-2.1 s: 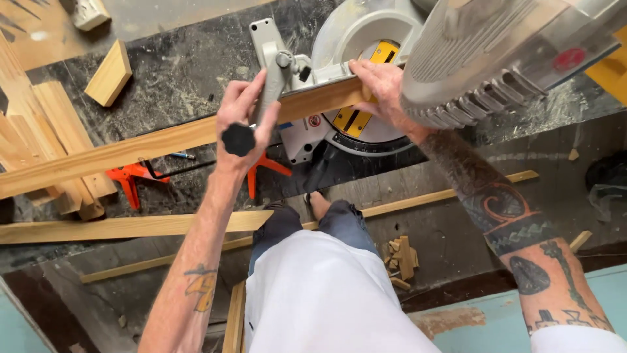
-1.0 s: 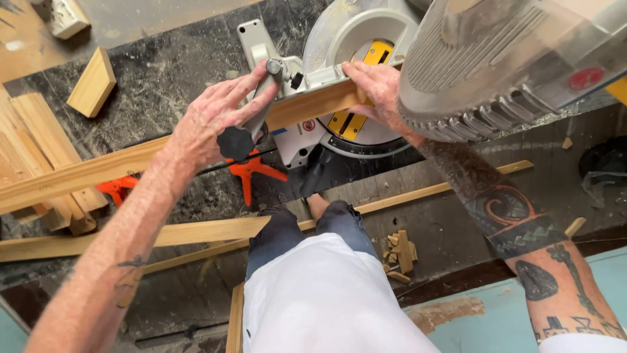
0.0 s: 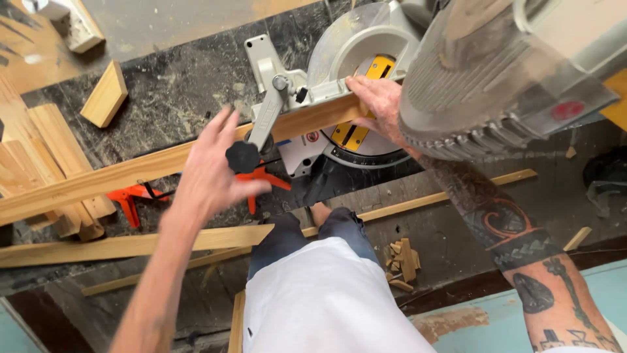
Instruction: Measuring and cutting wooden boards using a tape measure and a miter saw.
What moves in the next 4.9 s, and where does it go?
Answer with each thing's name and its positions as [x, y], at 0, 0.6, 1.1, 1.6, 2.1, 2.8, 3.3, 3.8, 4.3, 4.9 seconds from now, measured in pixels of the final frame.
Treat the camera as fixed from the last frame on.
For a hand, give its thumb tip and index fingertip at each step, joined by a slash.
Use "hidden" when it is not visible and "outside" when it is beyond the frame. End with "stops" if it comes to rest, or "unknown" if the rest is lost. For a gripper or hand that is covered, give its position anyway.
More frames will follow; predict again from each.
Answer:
black star knob of the hold-down clamp: [242, 157] [244, 157] [245, 148] [254, 153] [237, 150] [237, 154] [242, 151] [243, 153] [241, 150] [239, 146]
left hand: [267, 183]/[235, 111] [248, 180]/[249, 138] [291, 166]/[235, 116] [266, 155]/[254, 134] [258, 117]/[259, 140] [256, 120]/[253, 138] [275, 132]/[239, 136] [277, 163]/[258, 155] [270, 150]/[261, 157] [268, 129]/[258, 144]

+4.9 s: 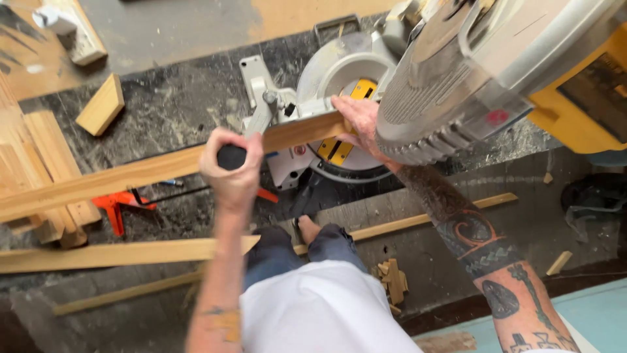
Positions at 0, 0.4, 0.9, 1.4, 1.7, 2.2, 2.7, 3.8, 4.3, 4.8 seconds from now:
yellow and silver DeWalt miter saw head: [504, 76] [504, 76] [504, 76] [504, 76] [504, 76] [504, 76] [504, 76] [504, 76] [504, 76] [522, 95]
left hand: [259, 140]/[249, 154] [262, 148]/[232, 141] [265, 167]/[250, 171] [253, 127]/[246, 145] [267, 170]/[251, 166] [262, 135]/[252, 151] [270, 133]/[243, 139] [298, 147]/[304, 137] [301, 148]/[303, 140] [299, 150]/[299, 148]
right hand: [335, 141]/[331, 98] [334, 140]/[331, 99] [334, 140]/[329, 99] [333, 138]/[330, 97] [334, 141]/[329, 98] [335, 140]/[332, 98] [335, 139]/[331, 98] [335, 139]/[332, 98] [398, 243]/[386, 217] [603, 190]/outside

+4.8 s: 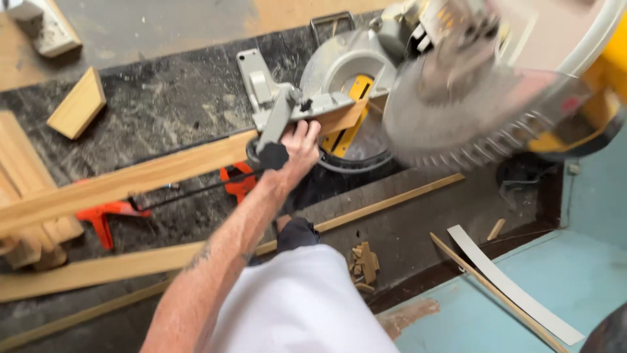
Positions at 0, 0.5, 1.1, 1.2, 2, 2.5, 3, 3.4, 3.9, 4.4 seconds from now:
yellow and silver DeWalt miter saw head: [505, 88] [423, 117] [417, 122] [422, 115] [429, 112] [425, 113] [419, 115] stops
left hand: [306, 142]/[304, 139] [296, 137]/[296, 138] [297, 136]/[297, 139] [299, 135]/[299, 139] [296, 135]/[297, 140] stops
right hand: [576, 163]/[596, 130] [452, 219]/[470, 216] [437, 219]/[458, 222] [446, 210]/[470, 224] [461, 210]/[492, 234] [454, 211]/[484, 237] [446, 215]/[474, 238] [444, 215]/[470, 237] [442, 216]/[467, 238] [437, 217]/[461, 237]

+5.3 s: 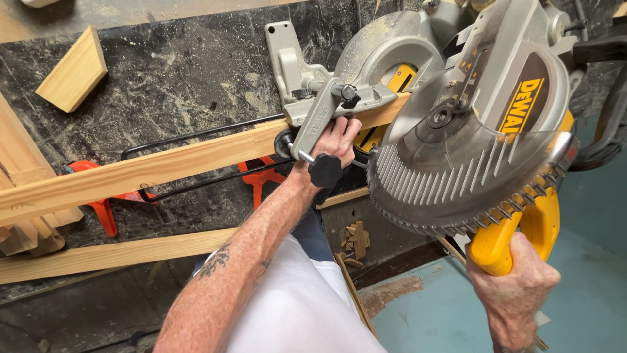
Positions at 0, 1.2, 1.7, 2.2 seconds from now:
yellow and silver DeWalt miter saw head: [485, 135] [573, 120] outside outside
left hand: [337, 130]/[337, 136] [345, 141]/[339, 142] [346, 132]/[344, 132] [342, 134]/[354, 115]
right hand: [481, 244]/[503, 261] outside unknown

